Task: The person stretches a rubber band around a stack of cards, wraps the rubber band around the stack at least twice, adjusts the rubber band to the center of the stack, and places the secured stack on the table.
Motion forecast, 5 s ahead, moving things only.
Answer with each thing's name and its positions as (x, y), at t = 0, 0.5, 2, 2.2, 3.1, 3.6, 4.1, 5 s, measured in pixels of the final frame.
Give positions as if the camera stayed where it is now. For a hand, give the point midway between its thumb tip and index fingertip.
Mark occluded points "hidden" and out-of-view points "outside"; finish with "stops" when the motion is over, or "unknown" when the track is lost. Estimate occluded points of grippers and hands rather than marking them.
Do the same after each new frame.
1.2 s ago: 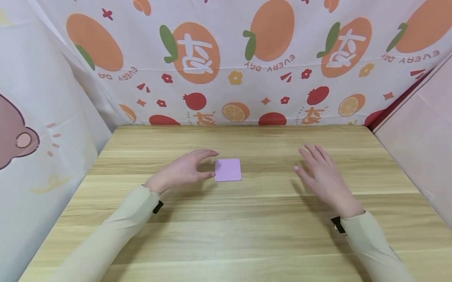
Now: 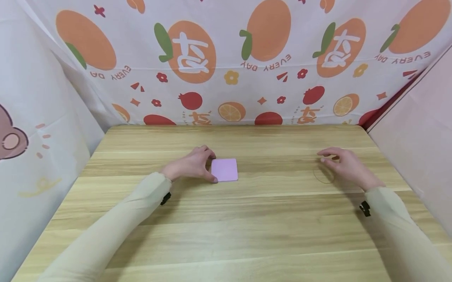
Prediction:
stack of pink cards: (225, 170) (226, 170) (226, 168) (226, 168) (226, 163) (227, 161) (228, 161) (235, 160)
thin tan rubber band: (324, 173) (324, 173) (324, 173) (324, 173) (324, 173) (320, 170) (311, 162) (284, 157)
left hand: (204, 170) (205, 172) (205, 167) (205, 167) (205, 161) (206, 159) (207, 159) (214, 157)
right hand: (308, 158) (307, 160) (307, 166) (307, 166) (307, 166) (304, 160) (297, 153) (273, 151)

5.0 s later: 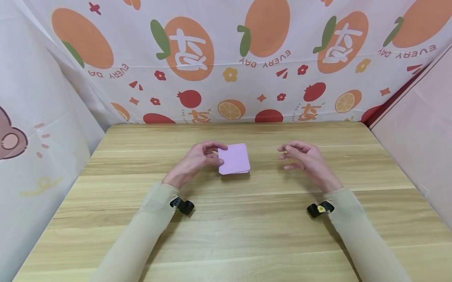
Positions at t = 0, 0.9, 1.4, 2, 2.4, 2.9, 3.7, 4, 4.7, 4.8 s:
stack of pink cards: (234, 159) (245, 161) (245, 158) (247, 159) (248, 161) (246, 160) (234, 144) (227, 142) stops
thin tan rubber band: (284, 155) (258, 152) (257, 151) (258, 152) (258, 154) (256, 153) (244, 151) (236, 149) stops
left hand: (213, 156) (224, 158) (222, 150) (224, 161) (225, 162) (223, 162) (211, 148) (207, 147) stops
right hand: (272, 149) (246, 149) (244, 149) (245, 151) (245, 153) (242, 155) (233, 175) (228, 184) (228, 153) (227, 155)

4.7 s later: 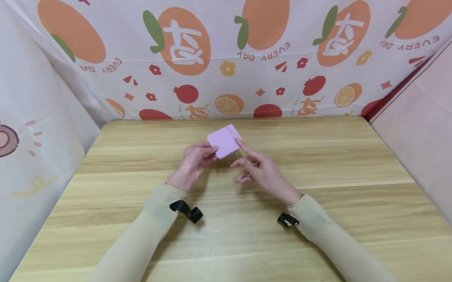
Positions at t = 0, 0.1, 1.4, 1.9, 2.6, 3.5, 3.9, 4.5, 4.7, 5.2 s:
stack of pink cards: (225, 141) (226, 141) (230, 145) (230, 146) (230, 147) (239, 151) (242, 160) (244, 160) (246, 160) (248, 157)
thin tan rubber band: (237, 146) (236, 146) (242, 144) (243, 145) (239, 147) (253, 154) (253, 165) (253, 170) (256, 165) (258, 160)
left hand: (205, 147) (205, 147) (210, 148) (210, 150) (210, 150) (216, 152) (218, 159) (222, 161) stops
right hand: (225, 150) (224, 152) (235, 149) (230, 148) (235, 150) (238, 153) (236, 155) (233, 156) (237, 157) (242, 155)

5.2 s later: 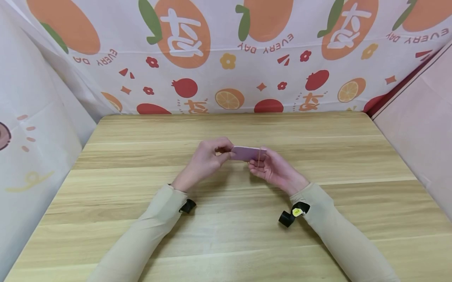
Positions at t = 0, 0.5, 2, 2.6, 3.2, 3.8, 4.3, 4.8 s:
stack of pink cards: (249, 154) (237, 142) (237, 148) (238, 150) (241, 153) (243, 155) stops
thin tan rubber band: (259, 157) (244, 142) (244, 147) (245, 150) (248, 152) (249, 155) stops
left hand: (223, 155) (212, 147) (215, 150) (216, 153) (219, 155) (221, 157) stops
right hand: (242, 152) (241, 151) (245, 143) (241, 144) (238, 151) (237, 156) (237, 157) (244, 144)

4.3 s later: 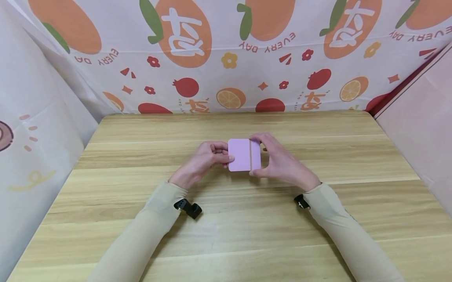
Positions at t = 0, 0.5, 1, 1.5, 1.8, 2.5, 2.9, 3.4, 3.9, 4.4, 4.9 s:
stack of pink cards: (244, 155) (245, 155) (248, 161) (249, 163) (249, 163) (252, 165) (247, 158) (238, 144) (240, 143) (241, 143) (244, 149)
thin tan rubber band: (251, 155) (251, 155) (254, 161) (255, 163) (255, 164) (257, 166) (252, 158) (243, 144) (245, 142) (246, 142) (249, 148)
left hand: (222, 156) (223, 157) (226, 162) (226, 165) (226, 166) (228, 166) (225, 160) (215, 147) (216, 146) (218, 146) (220, 150)
right hand: (238, 156) (245, 143) (247, 144) (244, 148) (244, 147) (244, 148) (247, 142) (238, 156) (236, 157) (234, 160) (246, 142)

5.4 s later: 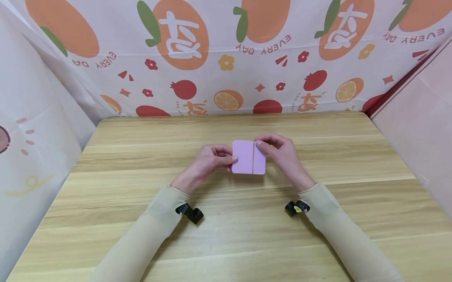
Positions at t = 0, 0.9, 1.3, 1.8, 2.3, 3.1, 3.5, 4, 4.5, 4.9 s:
stack of pink cards: (249, 157) (251, 164) (244, 152) (237, 144) (238, 144) (239, 147) (245, 155) (249, 162) stops
thin tan rubber band: (253, 157) (255, 165) (248, 152) (241, 144) (241, 144) (241, 146) (246, 156) (250, 162) stops
left hand: (225, 158) (228, 164) (221, 154) (214, 147) (214, 147) (215, 149) (222, 157) (226, 163) stops
right hand: (245, 141) (242, 147) (243, 141) (234, 157) (231, 158) (232, 158) (242, 145) (242, 146) stops

